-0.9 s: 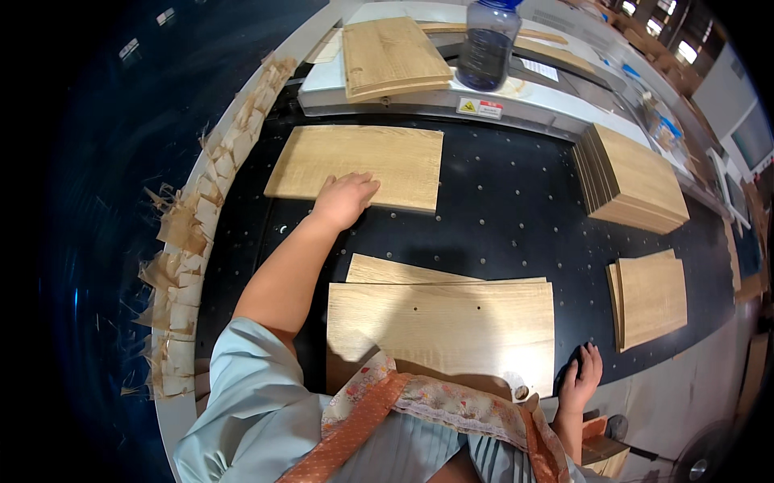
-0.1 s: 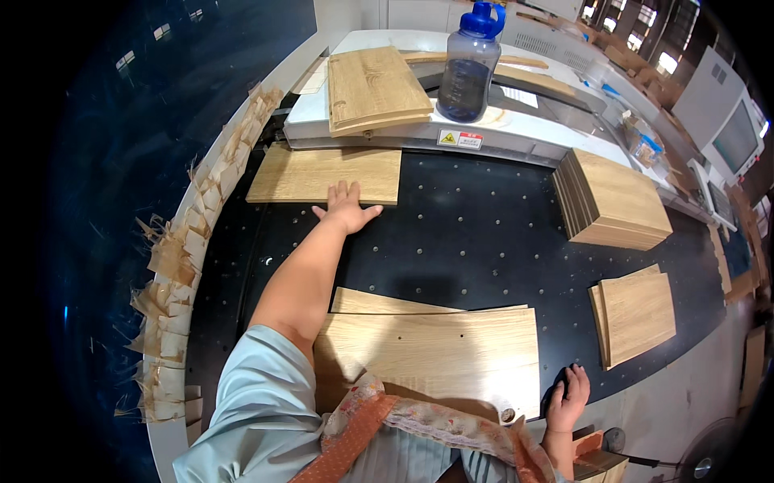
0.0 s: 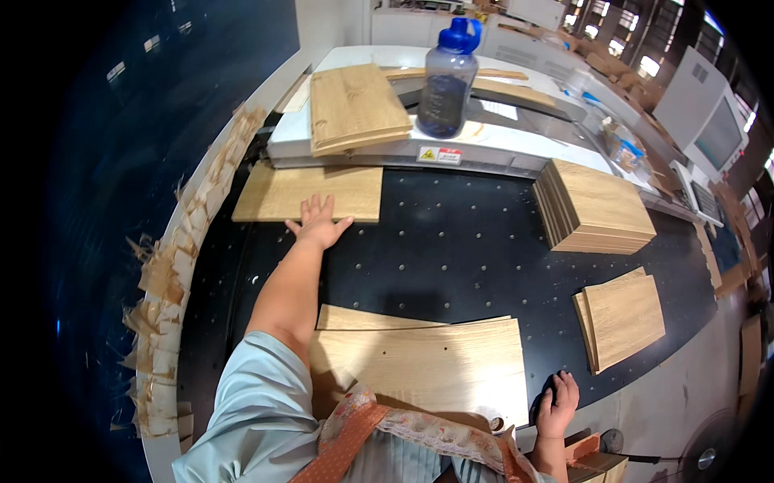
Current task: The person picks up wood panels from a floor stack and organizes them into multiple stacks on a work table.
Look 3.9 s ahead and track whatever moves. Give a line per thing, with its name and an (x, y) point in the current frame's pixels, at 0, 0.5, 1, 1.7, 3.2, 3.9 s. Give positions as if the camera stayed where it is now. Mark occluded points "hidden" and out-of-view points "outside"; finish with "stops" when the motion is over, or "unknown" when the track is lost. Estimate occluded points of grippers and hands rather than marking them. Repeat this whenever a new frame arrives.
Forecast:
stack of long wood panels with drilled holes: (421, 368) (421, 368) (421, 368) (421, 368) (482, 371) (460, 377)

